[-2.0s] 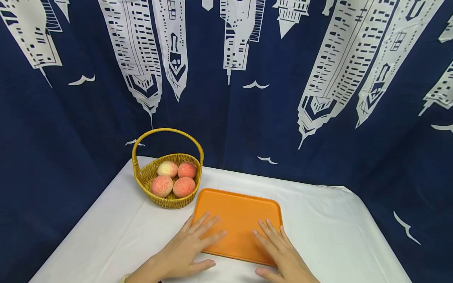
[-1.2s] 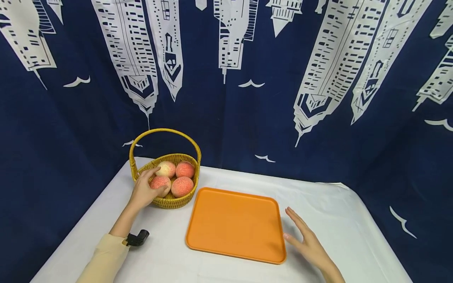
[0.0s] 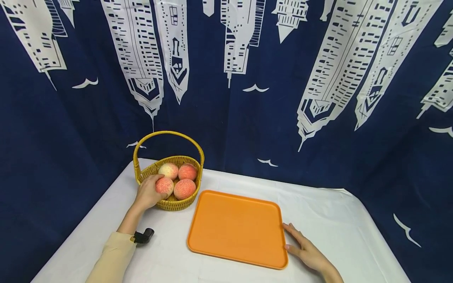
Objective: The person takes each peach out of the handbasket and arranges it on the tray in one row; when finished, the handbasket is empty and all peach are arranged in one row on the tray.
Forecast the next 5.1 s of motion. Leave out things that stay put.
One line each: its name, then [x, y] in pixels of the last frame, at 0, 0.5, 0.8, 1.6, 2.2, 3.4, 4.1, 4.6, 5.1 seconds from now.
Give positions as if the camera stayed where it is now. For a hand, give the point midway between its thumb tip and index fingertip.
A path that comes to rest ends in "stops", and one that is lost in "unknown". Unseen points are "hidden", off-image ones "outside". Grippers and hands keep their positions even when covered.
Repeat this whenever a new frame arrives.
pink speckled peach: [164, 187] [164, 187] [163, 185] [187, 186] [246, 207] [276, 227] stops
left hand: [170, 185] [170, 185] [169, 182] [193, 184] [253, 205] [283, 225] [280, 221] [231, 191] [187, 178]

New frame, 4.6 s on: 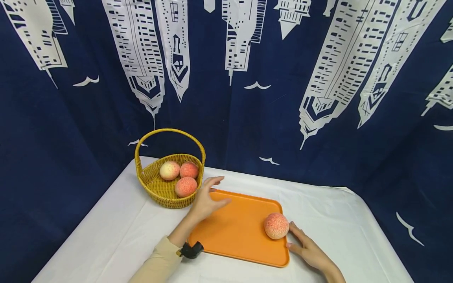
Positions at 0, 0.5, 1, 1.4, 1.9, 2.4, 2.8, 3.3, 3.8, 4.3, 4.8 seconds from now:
pink peach: [186, 187] [186, 187] [186, 188] [186, 187] [185, 187] [183, 180] [186, 180] [210, 189] [239, 210] [252, 219] [253, 220]
left hand: [233, 189] [188, 176] [191, 180] [191, 183] [191, 183] [188, 177] [191, 177] [216, 188] [247, 209] [260, 218] [260, 219]

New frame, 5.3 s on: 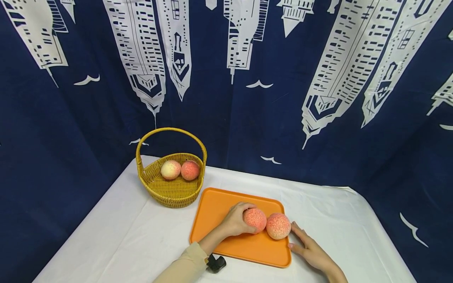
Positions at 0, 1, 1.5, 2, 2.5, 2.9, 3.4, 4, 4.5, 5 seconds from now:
pale yellow and pink peach: [171, 170] [171, 170] [171, 170] [171, 170] [171, 170] [171, 170] [172, 169] [170, 166] [171, 167] [190, 177]
left hand: [262, 220] [262, 219] [255, 210] [196, 169] [173, 161] [177, 164] [177, 168] [176, 164] [176, 166] [196, 176]

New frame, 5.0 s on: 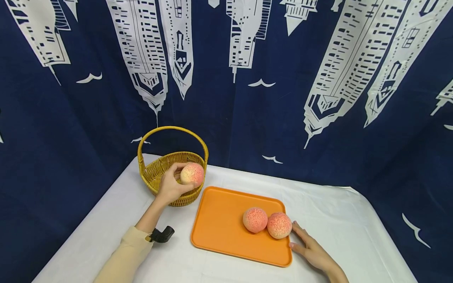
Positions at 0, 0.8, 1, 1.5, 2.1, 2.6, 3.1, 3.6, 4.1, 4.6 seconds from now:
pale yellow and pink peach: [192, 175] [229, 211] [231, 213] stops
left hand: [197, 175] [234, 210] [236, 213] [235, 215] [236, 214] [237, 213] [238, 213] [215, 184] [196, 166] [196, 171]

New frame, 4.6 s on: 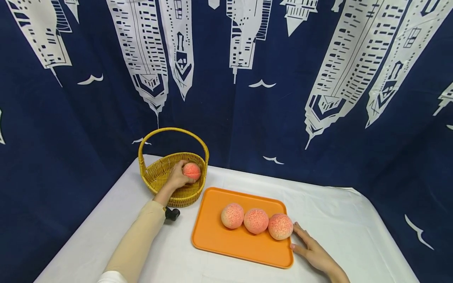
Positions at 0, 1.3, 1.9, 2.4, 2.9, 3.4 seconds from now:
reddish pink peach: [191, 172] [193, 181] [205, 204] [209, 209] stops
left hand: [196, 171] [199, 180] [211, 203] [216, 208] stops

